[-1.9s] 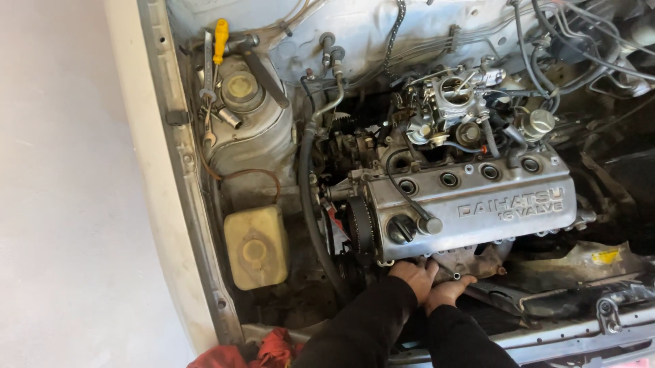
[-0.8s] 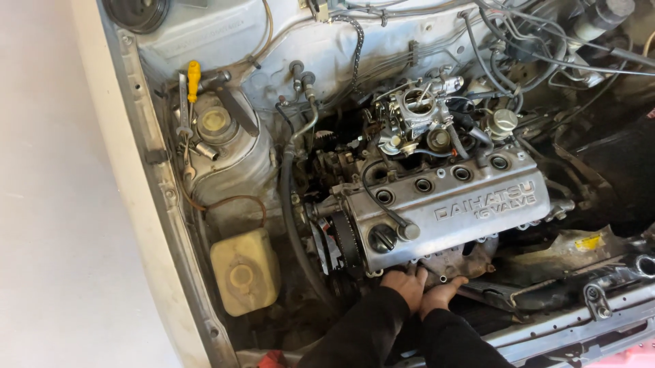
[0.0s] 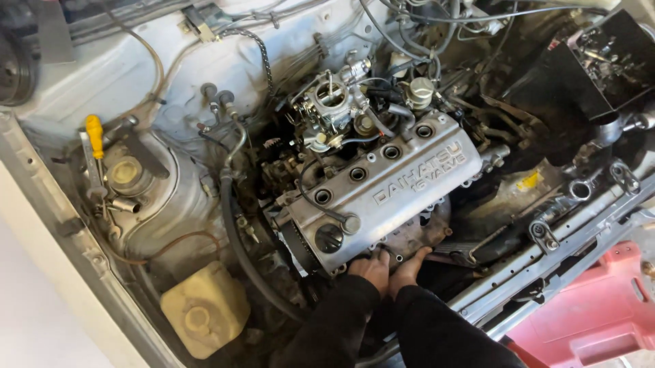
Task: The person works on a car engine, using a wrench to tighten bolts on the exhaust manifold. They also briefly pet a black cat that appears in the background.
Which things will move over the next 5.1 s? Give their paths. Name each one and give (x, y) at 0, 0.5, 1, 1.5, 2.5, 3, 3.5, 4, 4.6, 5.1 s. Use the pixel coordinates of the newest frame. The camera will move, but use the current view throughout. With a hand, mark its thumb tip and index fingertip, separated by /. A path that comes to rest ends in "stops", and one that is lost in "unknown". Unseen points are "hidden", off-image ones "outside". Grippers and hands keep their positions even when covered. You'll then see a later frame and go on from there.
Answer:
silver wrench: (92, 169) (92, 169) (92, 169) (92, 169) (92, 169) (92, 169) (104, 198) (55, 234) (372, 289) (368, 283)
left hand: (385, 269)/(382, 258) (382, 271)/(379, 257) (381, 270)/(378, 256) (384, 271)/(380, 257) outside/(241, 366) (119, 223)/(110, 228) (112, 213)/(100, 216) (28, 278)/(45, 275) (360, 292)/(370, 291) (363, 268)/(370, 270)
right hand: (429, 249)/(397, 239) (428, 248)/(398, 238) (427, 249)/(400, 237) (428, 248)/(398, 240) (405, 271)/(423, 255) unknown

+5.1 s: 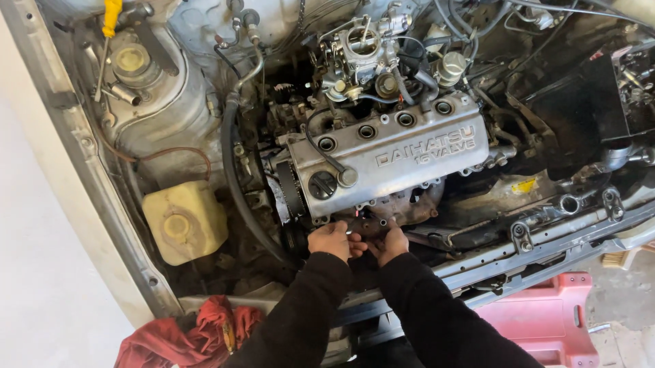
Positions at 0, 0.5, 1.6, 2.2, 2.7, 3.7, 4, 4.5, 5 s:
silver wrench: (345, 233) (347, 232) (376, 215) (380, 210) (360, 217) (362, 217) (364, 222) (375, 219) (357, 218)
left hand: (343, 221)/(349, 225) (339, 226)/(345, 227) (387, 227)/(377, 217) (383, 231)/(378, 225) (349, 235)/(348, 231) (351, 235)/(351, 229) (361, 234)/(359, 229) (367, 237)/(368, 232) (348, 230)/(347, 223)
right hand: (393, 218)/(382, 221) (400, 217)/(381, 219) (417, 206)/(384, 201) (416, 206)/(380, 199) (416, 205)/(378, 203) stops

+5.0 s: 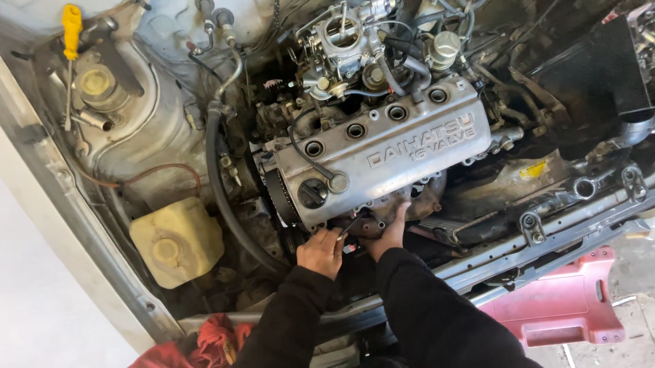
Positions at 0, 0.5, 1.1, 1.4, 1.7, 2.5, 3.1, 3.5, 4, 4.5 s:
silver wrench: (347, 229) (370, 211) (349, 229) (359, 218) (363, 214) (357, 222) (353, 228) (365, 211) (348, 232) (353, 233)
left hand: (343, 238)/(341, 230) (373, 225)/(372, 222) (344, 240)/(343, 232) (363, 234)/(360, 233) (363, 229)/(361, 227) (376, 224)/(373, 223) (346, 241)/(345, 235) (371, 234)/(370, 230) (348, 239)/(347, 236) (346, 245)/(346, 235)

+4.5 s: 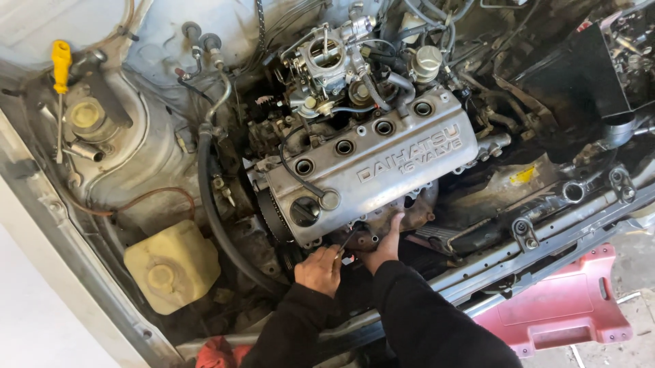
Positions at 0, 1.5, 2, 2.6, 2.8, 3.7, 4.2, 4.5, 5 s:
silver wrench: (345, 244) (356, 229) (343, 247) (358, 220) (355, 239) (356, 226) (346, 245) (363, 232) (345, 242)
left hand: (339, 257)/(338, 247) (363, 245)/(360, 245) (344, 253)/(341, 248) (363, 239)/(361, 236) (354, 245)/(350, 245) (364, 242)/(359, 243) (342, 258)/(340, 249) (367, 254)/(364, 249) (339, 258)/(337, 247)

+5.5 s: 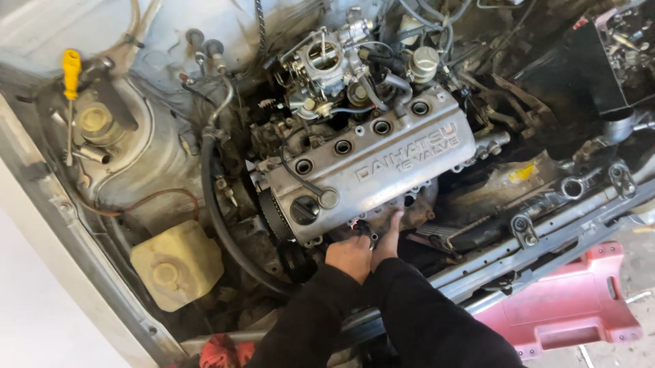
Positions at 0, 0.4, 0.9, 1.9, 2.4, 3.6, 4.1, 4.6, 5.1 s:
silver wrench: (363, 233) (345, 246) (345, 246) (345, 247) (346, 248) (369, 236) (346, 243) (354, 245) (368, 236)
left hand: (366, 251)/(363, 248) (341, 257)/(338, 248) (345, 254)/(344, 247) (343, 256)/(340, 247) (345, 254)/(344, 247) (370, 253)/(366, 248) (345, 253)/(342, 245) (353, 254)/(349, 251) (369, 256)/(366, 253)

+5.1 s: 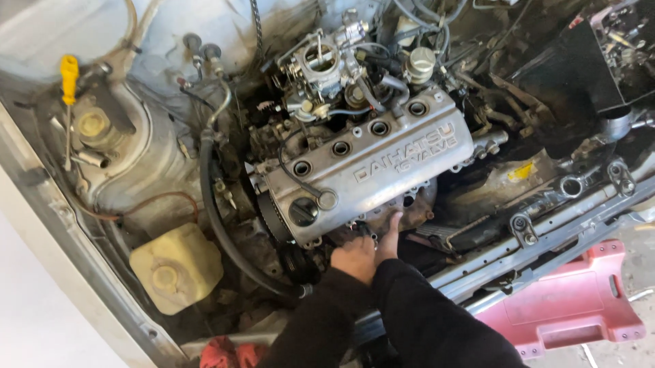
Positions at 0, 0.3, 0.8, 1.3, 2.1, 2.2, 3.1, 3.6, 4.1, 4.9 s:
silver wrench: (365, 235) (343, 250) (347, 245) (349, 248) (347, 249) (344, 247) (363, 254) (341, 248) (358, 253) (360, 249)
left hand: (367, 255)/(363, 252) (344, 259)/(342, 249) (345, 257)/(343, 249) (348, 258)/(346, 246) (344, 260)/(341, 251) (340, 257)/(337, 247) (357, 258)/(356, 252) (338, 259)/(336, 247) (357, 259)/(354, 253) (358, 258)/(356, 256)

